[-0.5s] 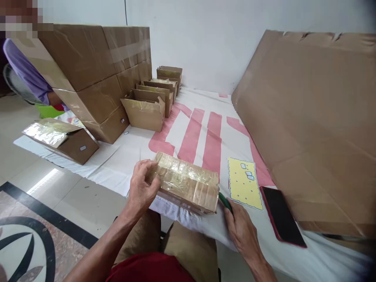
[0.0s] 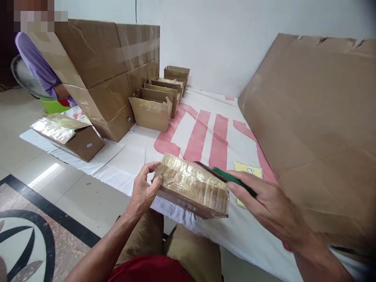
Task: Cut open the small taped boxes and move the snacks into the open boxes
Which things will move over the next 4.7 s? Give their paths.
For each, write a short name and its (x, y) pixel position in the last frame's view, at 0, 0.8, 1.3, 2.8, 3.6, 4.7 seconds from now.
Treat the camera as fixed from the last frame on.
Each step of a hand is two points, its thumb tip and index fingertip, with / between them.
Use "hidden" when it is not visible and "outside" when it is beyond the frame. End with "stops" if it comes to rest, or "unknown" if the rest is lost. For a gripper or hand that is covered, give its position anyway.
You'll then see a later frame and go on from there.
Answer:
small taped cardboard box: (192, 186) (192, 188) (193, 189) (207, 199) (214, 206) (215, 209)
green utility knife: (227, 177) (208, 168) (188, 170) (204, 175) (222, 185) (226, 186)
left hand: (159, 174)/(159, 164) (157, 174)/(160, 167) (157, 175)/(159, 167) (170, 177)/(172, 175) (180, 180)/(182, 177) (181, 180)/(180, 179)
right hand: (229, 181)/(221, 179) (213, 171)/(226, 183) (195, 171)/(202, 179) (210, 177)/(225, 181) (227, 186)/(243, 196) (231, 188)/(246, 204)

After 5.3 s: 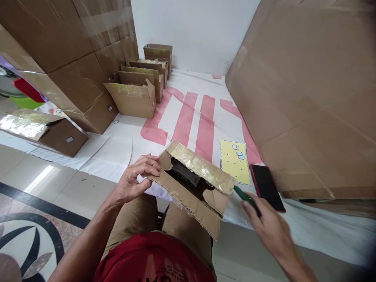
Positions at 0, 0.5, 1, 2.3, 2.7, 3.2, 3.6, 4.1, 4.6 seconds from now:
small taped cardboard box: (193, 185) (188, 188) (185, 179) (184, 177) (188, 174) (183, 174) (189, 177) stops
green utility knife: (246, 198) (237, 207) stops
green and white drink carton: (186, 175) (186, 175) (186, 175) (186, 175) (186, 175) (172, 171) (186, 143) (149, 100) (106, 19)
left hand: (155, 177)/(159, 177) (150, 184)/(157, 186) (153, 190)/(160, 191) (159, 182)/(152, 168) (158, 183)/(157, 164) (158, 183)/(158, 162) (156, 160)/(152, 136) (128, 114)/(128, 78) (110, 58)/(103, 34)
right hand: (247, 200)/(243, 193) (233, 193)/(235, 175) (204, 144)/(203, 148) (205, 175)/(203, 179) (226, 167)/(227, 170) (180, 178)/(178, 171) (199, 155)/(199, 138) (178, 119)/(181, 96) (148, 59)/(159, 34)

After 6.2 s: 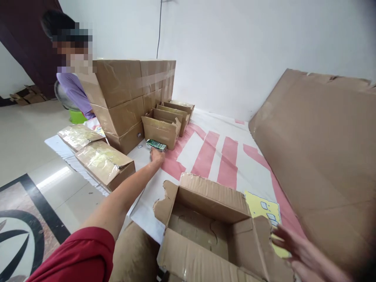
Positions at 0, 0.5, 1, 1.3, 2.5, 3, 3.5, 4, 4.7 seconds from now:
small taped cardboard box: (209, 233) (209, 233) (209, 233) (209, 233) (162, 143) (162, 143) (160, 144) (155, 135) (163, 126)
green and white drink carton: (156, 146) (159, 142) (161, 139) (161, 139) hidden hidden hidden hidden hidden

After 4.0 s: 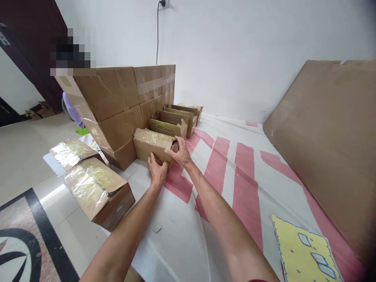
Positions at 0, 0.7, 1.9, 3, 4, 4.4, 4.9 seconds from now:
small taped cardboard box: (154, 146) (164, 136) (160, 138) stops
small taped cardboard box: (99, 192) (99, 192) (190, 271) hidden (184, 271) (163, 264) (175, 266)
green utility knife: outside outside outside outside (189, 253) (176, 240) (205, 255)
left hand: (165, 162)/(152, 152) (175, 149)/(163, 140) (144, 258)/(145, 220) unknown
right hand: (164, 149)/(173, 135) (175, 139)/(183, 130) outside/(213, 237) outside (196, 255)/(187, 235) (186, 243)/(187, 234) (216, 261)/(231, 276)

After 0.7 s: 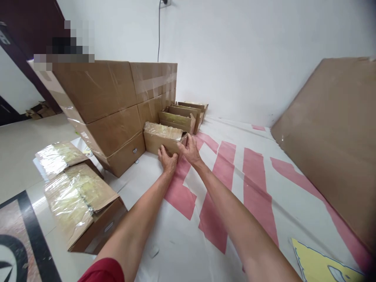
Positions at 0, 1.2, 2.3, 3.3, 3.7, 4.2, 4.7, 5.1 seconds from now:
small taped cardboard box: (83, 208) outside hidden outside outside outside outside outside
left hand: (175, 154)/(162, 144) outside/(135, 249) unknown
right hand: (175, 143)/(185, 134) outside/(224, 281) outside outside/(188, 281) outside/(188, 274) outside unknown

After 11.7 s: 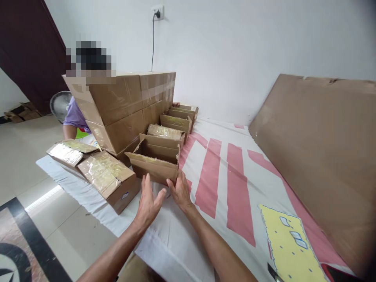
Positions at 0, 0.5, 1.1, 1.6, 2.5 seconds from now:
small taped cardboard box: (155, 159) (155, 155) (155, 155) (157, 155) (165, 140)
left hand: (161, 186)/(149, 173) (159, 175)/(145, 162) (159, 177)/(146, 164) (160, 175)/(147, 163) (168, 158)/(156, 147)
right hand: (169, 178)/(175, 166) (168, 178)/(173, 167) (169, 179)/(176, 165) (168, 176)/(173, 164) (172, 157)/(177, 152)

